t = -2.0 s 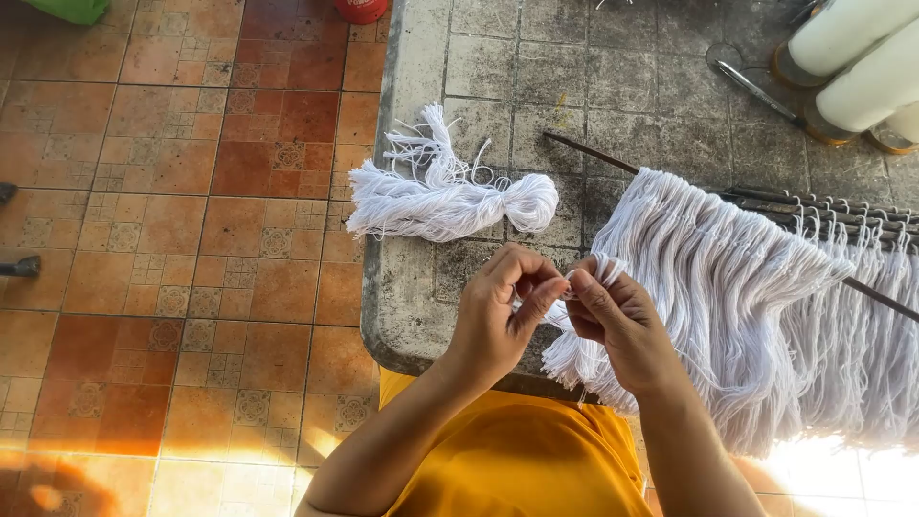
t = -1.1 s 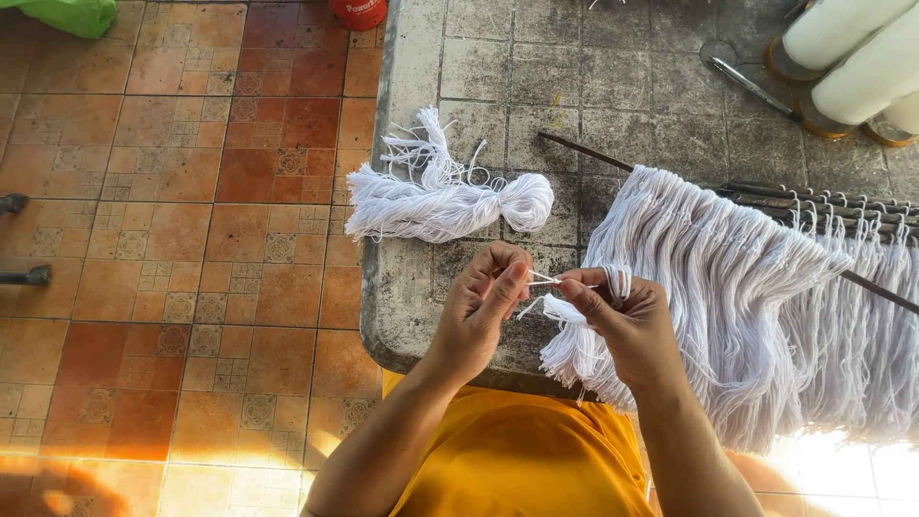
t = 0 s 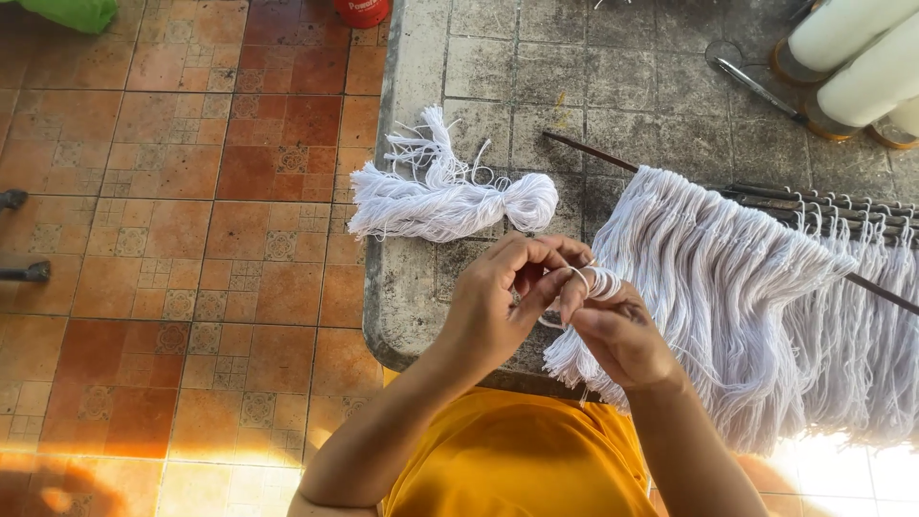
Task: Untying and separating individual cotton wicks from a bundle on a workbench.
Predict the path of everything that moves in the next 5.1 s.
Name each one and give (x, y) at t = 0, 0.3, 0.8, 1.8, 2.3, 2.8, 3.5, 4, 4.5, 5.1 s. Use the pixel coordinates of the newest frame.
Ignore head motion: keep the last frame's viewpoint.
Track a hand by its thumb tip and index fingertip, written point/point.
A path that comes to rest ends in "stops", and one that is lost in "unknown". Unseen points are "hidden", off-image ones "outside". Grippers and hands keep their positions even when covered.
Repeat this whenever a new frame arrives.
small looped bunch of white wicks: (600, 284) (606, 265) (626, 256) (599, 282) (614, 268) (601, 306) (551, 297) (546, 293) stops
left hand: (561, 273)/(554, 271) (570, 287)/(561, 279) (573, 296)/(589, 292) (558, 297)/(570, 302) (557, 296)/(555, 324) (556, 313)/(553, 337) (497, 234)/(500, 225) stops
right hand: (580, 308)/(560, 307) (665, 264)/(581, 211) (692, 246)/(613, 203) (629, 300)/(637, 304) (676, 257)/(667, 269) (677, 247)/(662, 252) (535, 230)/(554, 221) (539, 226)/(542, 219) (551, 240)/(557, 230) (541, 230)/(545, 224)

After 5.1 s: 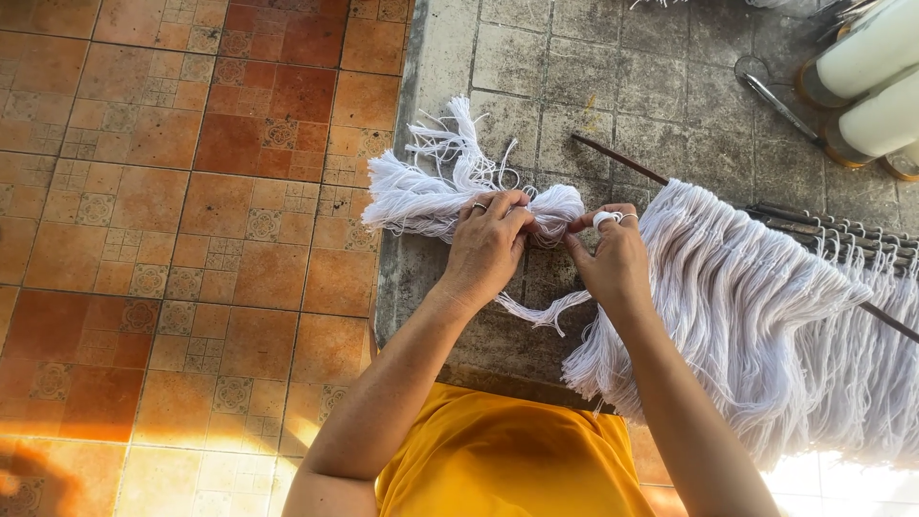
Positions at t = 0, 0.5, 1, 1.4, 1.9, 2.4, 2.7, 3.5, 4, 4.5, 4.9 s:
small looped bunch of white wicks: (569, 300) (582, 297) (574, 300) (607, 331) (690, 333) (641, 315) (637, 313) (648, 286) (691, 293) (767, 273) (649, 284)
single white cotton wick: hidden hidden hidden (569, 276) (664, 274) (564, 269) (501, 274) (610, 291) (623, 295) (631, 264) (596, 289)
left hand: (525, 235)/(529, 231) (524, 235)/(531, 232) (522, 232)/(529, 232) (524, 218)/(525, 215) (615, 305)/(643, 289) (477, 256)/(477, 247) (473, 267)/(466, 262) (601, 291)/(618, 247) (626, 283)/(632, 268) (568, 284)/(575, 292) (592, 287)/(588, 288)
right hand: (569, 239)/(573, 232) (593, 245)/(594, 243) (566, 252)/(570, 250) (634, 370)/(629, 368) (694, 262)/(706, 255) (657, 255)/(681, 282) (517, 293)/(517, 273) (582, 285)/(585, 274) (626, 292)/(630, 291) (704, 250)/(711, 256) (586, 309)/(589, 283)

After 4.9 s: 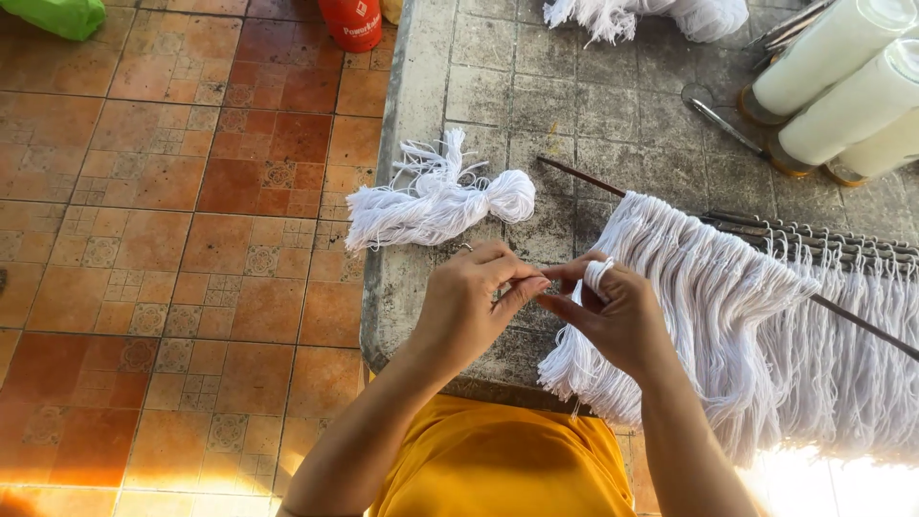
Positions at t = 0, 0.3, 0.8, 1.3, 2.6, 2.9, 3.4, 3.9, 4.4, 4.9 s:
small looped bunch of white wicks: (596, 276) (575, 266) (604, 258) (576, 262) (632, 272) (620, 281) (609, 280) (609, 289) (619, 278) (639, 318)
single white cotton wick: (547, 281) (532, 286) (548, 279) (536, 274) (521, 297) (570, 285) (574, 290) (557, 287) (555, 297) (572, 299)
left hand: (540, 277)/(538, 279) (519, 279)/(519, 275) (541, 315)/(555, 311) (524, 272)/(524, 272) (577, 359)/(573, 350) (561, 282)/(558, 284) (571, 288)/(568, 290) (537, 277)/(542, 288) (550, 286)/(550, 297) (565, 310)/(563, 321)
right hand: (543, 303)/(544, 278) (531, 297)/(530, 280) (542, 257)/(541, 257) (531, 290)/(527, 267) (569, 274)/(577, 270) (572, 295)/(578, 294) (584, 289)/(574, 295) (574, 295)/(567, 296) (555, 302)/(554, 286) (580, 282)/(587, 290)

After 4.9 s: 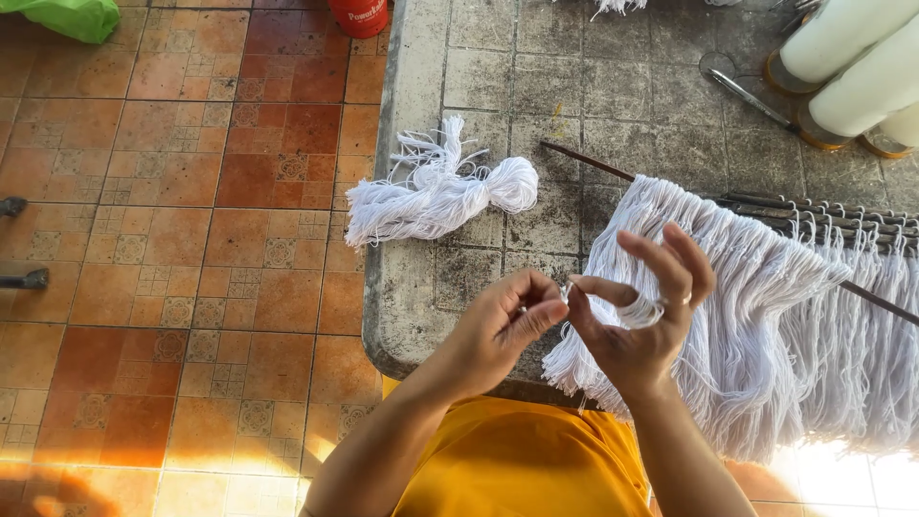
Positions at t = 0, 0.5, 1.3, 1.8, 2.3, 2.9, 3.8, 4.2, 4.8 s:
knotted bundle of white cotton wicks: (439, 195) (439, 195) (439, 195) (439, 195) (439, 195) (439, 195) (414, 196) (407, 193) (434, 191)
small looped bunch of white wicks: (638, 312) (606, 280) (598, 288) (599, 283) (577, 309) (599, 293) (603, 219) (539, 196) (612, 236)
single white cotton wick: (566, 293) (564, 293) (588, 288) (577, 289) (563, 291) hidden hidden hidden hidden
left hand: (557, 305)/(556, 316) (551, 283)/(546, 288) (590, 294)/(590, 286) (553, 290)/(562, 299) (554, 270)/(559, 260) (593, 319)/(572, 290) (481, 204)/(482, 197) (475, 205)/(483, 201) (540, 247)/(573, 221)
right hand: (575, 275)/(582, 283) (571, 312)/(569, 309) (623, 294)/(609, 343) (604, 292)/(598, 322) (603, 284)/(592, 313) (632, 261)/(582, 251) (512, 199)/(508, 192) (507, 216)/(516, 221) (562, 262)/(563, 243)

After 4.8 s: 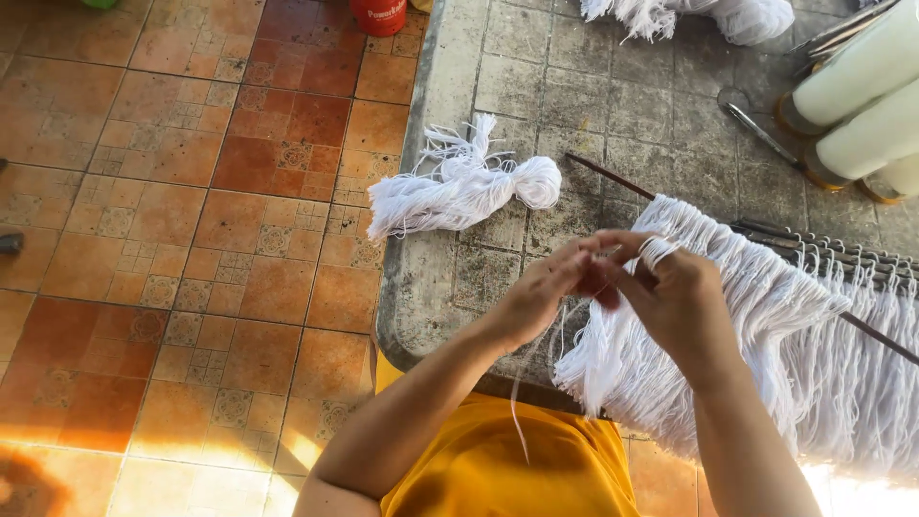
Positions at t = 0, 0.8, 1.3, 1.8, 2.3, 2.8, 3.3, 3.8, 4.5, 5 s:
small looped bunch of white wicks: (653, 253) (704, 255) (607, 273) (587, 274) (586, 282) (657, 261) (703, 264) (634, 277) (648, 284) (640, 287)
single white cotton wick: (534, 349) (571, 279) (539, 283) (544, 278) (544, 283) (576, 297) (575, 259) (571, 294) (558, 298) (590, 286)
left hand: (584, 256)/(612, 235) (473, 266)/(466, 257) (488, 280)/(477, 285) (514, 262)/(518, 257) (538, 274)/(538, 285) (548, 307)/(561, 293) (526, 273)/(523, 275) (567, 321)/(571, 319) (574, 313)/(570, 303) (577, 284)/(574, 285)
right hand: (601, 273)/(603, 255) (666, 274)/(711, 301) (569, 299)/(578, 281) (540, 292)/(539, 294) (534, 301)/(537, 297) (594, 260)/(598, 260) (637, 281)/(652, 258) (568, 279)/(566, 275) (587, 295)/(592, 289) (585, 295)/(593, 292)

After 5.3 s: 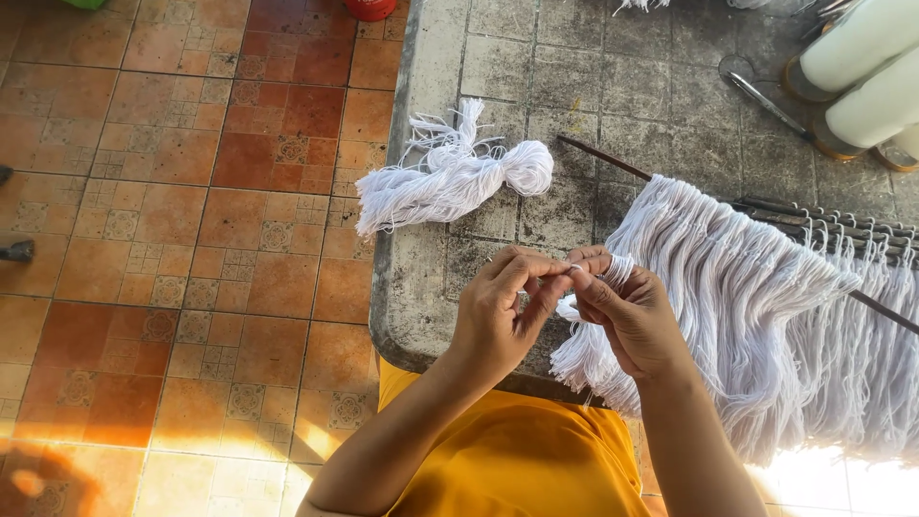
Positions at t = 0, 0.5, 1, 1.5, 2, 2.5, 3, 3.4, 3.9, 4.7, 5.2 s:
small looped bunch of white wicks: (615, 273) (606, 273) (621, 276) (624, 269) (593, 272) (610, 272) (612, 275) (627, 282) (608, 277) (580, 247) (578, 249)
single white cotton wick: (572, 270) (559, 280) (550, 270) (559, 273) (567, 274) hidden hidden hidden hidden hidden hidden
left hand: (563, 281)/(564, 271) (554, 274)/(548, 271) (529, 265)/(528, 268) (550, 265)/(551, 262) (553, 269)/(549, 271) (597, 286)/(584, 267) (575, 286)/(535, 247) (568, 330)/(573, 343) (587, 299)/(594, 296) (493, 196)/(503, 181) (493, 195)/(506, 182)
right hand: (573, 273)/(570, 278) (580, 270)/(569, 284) (570, 280)/(570, 277) (560, 282)/(564, 277) (583, 293)/(580, 304) (650, 259)/(582, 210) (657, 254)/(598, 210) (655, 250)/(642, 265) (653, 245)/(597, 229) (542, 199)/(548, 184) (541, 193)/(543, 189)

